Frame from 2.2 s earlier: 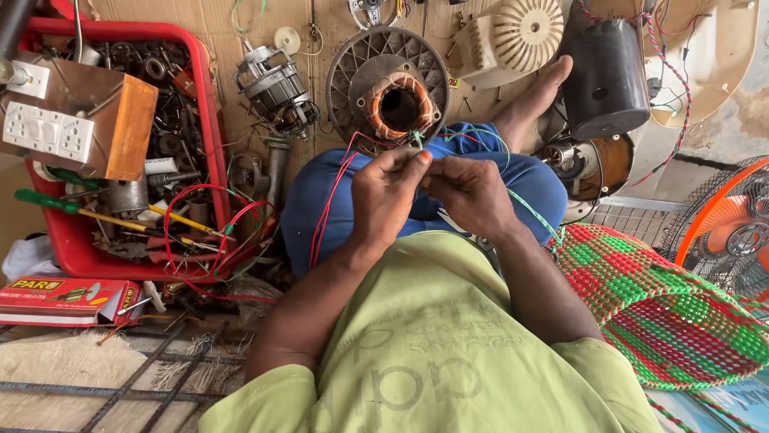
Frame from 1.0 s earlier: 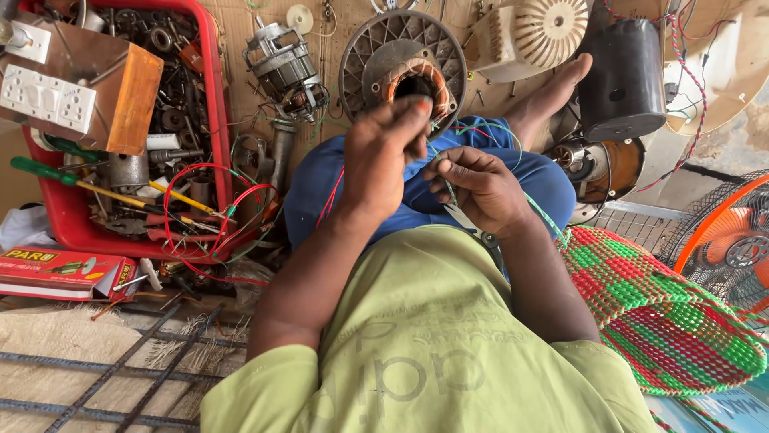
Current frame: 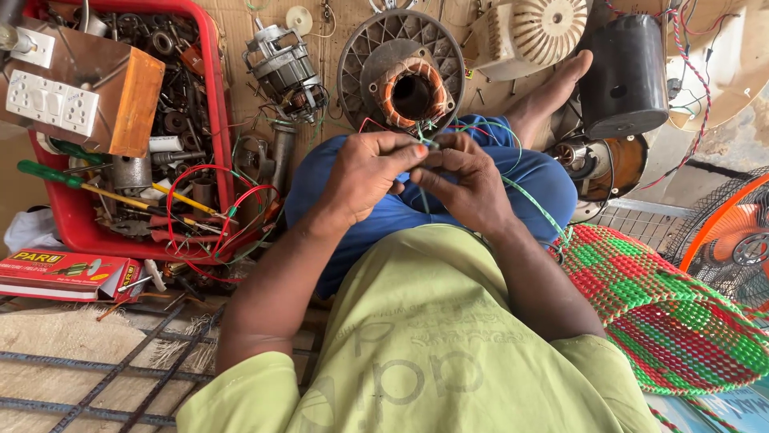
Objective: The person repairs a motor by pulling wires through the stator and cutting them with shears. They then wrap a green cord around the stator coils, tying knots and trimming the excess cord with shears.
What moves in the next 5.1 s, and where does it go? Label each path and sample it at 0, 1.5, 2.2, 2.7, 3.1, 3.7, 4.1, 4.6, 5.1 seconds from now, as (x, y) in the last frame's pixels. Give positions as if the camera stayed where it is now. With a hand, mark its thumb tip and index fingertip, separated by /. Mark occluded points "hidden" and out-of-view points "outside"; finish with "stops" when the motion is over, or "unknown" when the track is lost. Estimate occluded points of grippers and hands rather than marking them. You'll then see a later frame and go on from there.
green tying cord: (422, 143) (439, 134) (424, 144) (428, 118) (420, 117) (420, 115) (426, 122) stops
left hand: (421, 147)/(426, 148) (427, 152)/(437, 139) (429, 157)/(429, 132) (433, 125)/(435, 117) (416, 101)/(418, 104) (427, 131)/(424, 105) (421, 119)/(425, 117) (423, 109)/(411, 112) (418, 118)/(414, 116)
right hand: (417, 178)/(418, 162) (441, 156)/(437, 152) (439, 149)/(438, 134) (427, 141)/(434, 113) (418, 132)/(423, 120) (434, 126)/(432, 118) (427, 135)/(429, 126) (423, 133)/(422, 121) (422, 135)/(423, 127)

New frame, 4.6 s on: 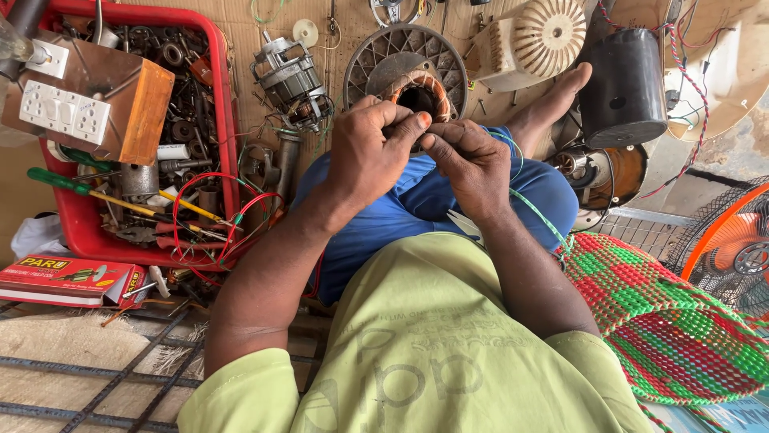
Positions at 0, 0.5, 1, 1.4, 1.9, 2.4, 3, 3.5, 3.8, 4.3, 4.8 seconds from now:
copper-wound motor stator: (417, 97) (417, 97) (417, 97) (417, 97) (417, 97) (417, 97) (416, 63) (434, 85) (434, 79) (421, 73) (427, 70)
green tying cord: (427, 131) (428, 130) (428, 125) (424, 134) (431, 133) (424, 135) (439, 106) (446, 108) (447, 112) (426, 120) (403, 97)
left hand: (427, 119)/(414, 122) (422, 128)/(417, 125) (408, 135)/(408, 113) (415, 160)/(421, 125) (409, 145)/(414, 133) (415, 141)/(417, 140) (412, 97)/(414, 86) (431, 131)/(436, 116) (427, 112)/(427, 107) (421, 98)/(422, 97) (395, 71)/(401, 70)
right hand: (427, 142)/(425, 130) (425, 144)/(426, 137) (449, 132)/(442, 128) (445, 141)/(438, 135) (455, 140)/(448, 134) (446, 144)/(440, 140) (469, 126)/(462, 122) (473, 118)/(463, 111) (485, 107)/(476, 102) (449, 133)/(443, 132) (426, 120)/(423, 120)

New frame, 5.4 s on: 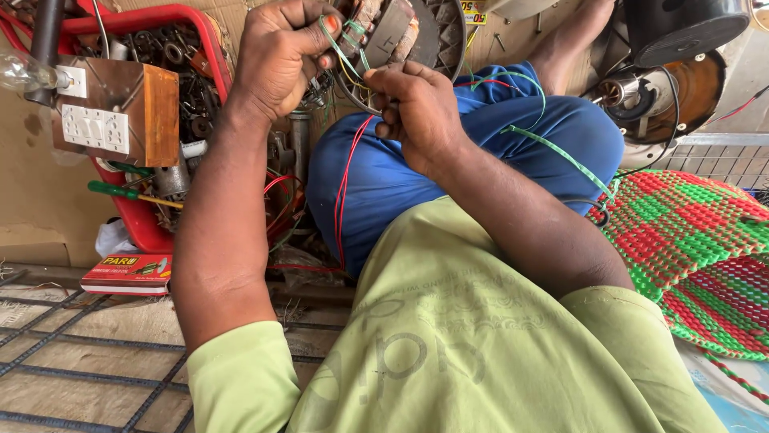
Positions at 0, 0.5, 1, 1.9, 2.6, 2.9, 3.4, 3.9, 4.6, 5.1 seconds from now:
copper-wound motor stator: (382, 29) (383, 33) (387, 34) (387, 31) (388, 34) (387, 35) (388, 34) (384, 41) (395, 50) (390, 53)
green tying cord: (348, 55) (347, 51) (354, 53) (359, 57) (358, 59) (358, 60) (359, 61) (395, 85) (405, 95) (402, 106)
left hand: (332, 21)/(338, 21) (328, 16)/(329, 11) (343, 19)/(348, 21) (354, 31)/(360, 31) (354, 34)/(359, 35) (354, 34)/(359, 35) (356, 39)/(362, 35) (387, 71)/(391, 69) (394, 89)/(395, 73) (398, 96)/(393, 81)
right hand: (372, 76)/(380, 82) (371, 69)/(383, 78) (379, 73)/(385, 80) (379, 74)/(386, 76) (378, 78)/(385, 81) (378, 76)/(386, 78) (379, 75)/(386, 79) (400, 93)/(401, 98) (415, 98)/(413, 100) (416, 102)/(425, 98)

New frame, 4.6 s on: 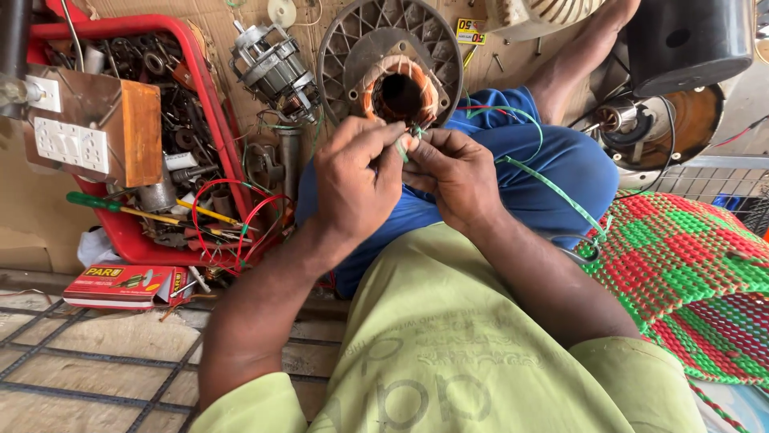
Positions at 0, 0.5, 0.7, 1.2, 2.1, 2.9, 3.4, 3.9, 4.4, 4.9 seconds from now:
green tying cord: (408, 141) (405, 152) (404, 152) (401, 157) (394, 151) (406, 136) (400, 142) (402, 137) (402, 136) (405, 128)
left hand: (399, 140)/(401, 125) (403, 146)/(399, 133) (404, 149)/(399, 136) (400, 156)/(397, 144) (397, 139)/(391, 130) (392, 133)/(392, 130) (393, 139)/(398, 133) (397, 137)/(401, 125) (403, 144)/(401, 130) (403, 126)/(403, 124)
right hand: (419, 140)/(416, 140) (420, 144)/(428, 139) (419, 144)/(423, 136) (433, 149)/(436, 132) (393, 112)/(384, 103) (423, 140)/(428, 123) (402, 158)/(413, 129) (408, 157)/(408, 136) (418, 138)/(422, 123) (412, 153)/(414, 132)

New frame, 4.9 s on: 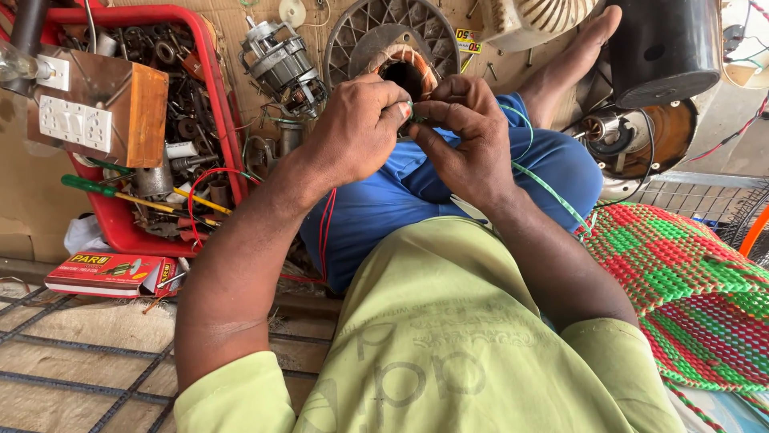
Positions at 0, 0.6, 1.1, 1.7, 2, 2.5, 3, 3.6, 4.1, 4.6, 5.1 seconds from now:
green tying cord: (408, 108) (411, 113) (413, 116) (413, 114) (411, 120) (402, 116) (399, 115) (393, 121) (419, 128) (420, 127) (425, 122)
left hand: (407, 106)/(407, 106) (404, 106)/(408, 112) (409, 100)/(412, 104) (409, 107)/(403, 103) (399, 100)/(397, 97) (391, 89)/(388, 92) (394, 92)/(390, 93) (392, 106)/(385, 94) (404, 110)/(401, 107) (409, 112)/(418, 90) (415, 124)/(414, 116)
right hand: (414, 132)/(418, 110) (409, 127)/(413, 115) (415, 132)/(421, 123) (415, 136)/(422, 129) (411, 147)/(419, 143) (401, 161)/(404, 155) (418, 147)/(417, 142) (401, 132)/(403, 134) (457, 134)/(453, 127) (425, 146)/(434, 127) (427, 146)/(430, 134)

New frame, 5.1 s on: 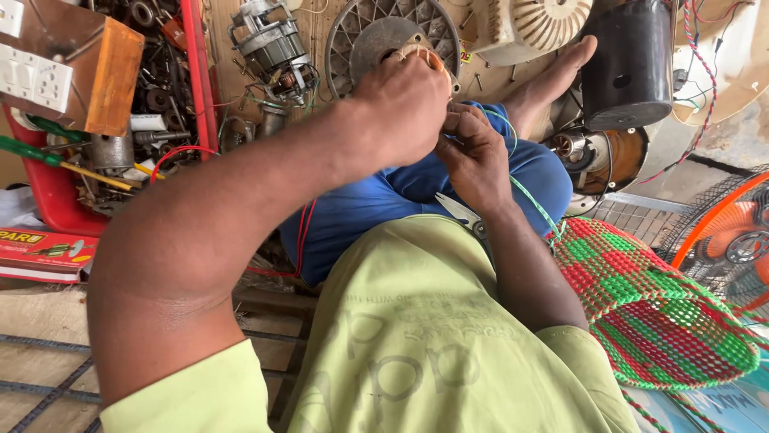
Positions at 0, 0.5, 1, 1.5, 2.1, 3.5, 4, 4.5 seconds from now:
copper-wound motor stator: (425, 66) (425, 68) (426, 67) (408, 47) (397, 56) (386, 57) (392, 71) (398, 67)
green tying cord: (432, 115) (435, 111) (452, 112) (409, 89) (404, 84) (386, 71) (394, 84) hidden
left hand: (419, 116)/(418, 109) (426, 99)/(424, 103) (436, 94)/(440, 104) (388, 49)/(395, 57) (381, 50)/(378, 57) (382, 90)/(379, 62) (373, 95)/(379, 76) (378, 87)/(374, 75)
right hand: (429, 140)/(432, 129) (430, 138)/(434, 127) (461, 138)/(458, 130) (442, 90)/(439, 81) (433, 72)/(433, 77) (411, 71)/(411, 79) (419, 79)/(414, 87) (400, 81)/(399, 82)

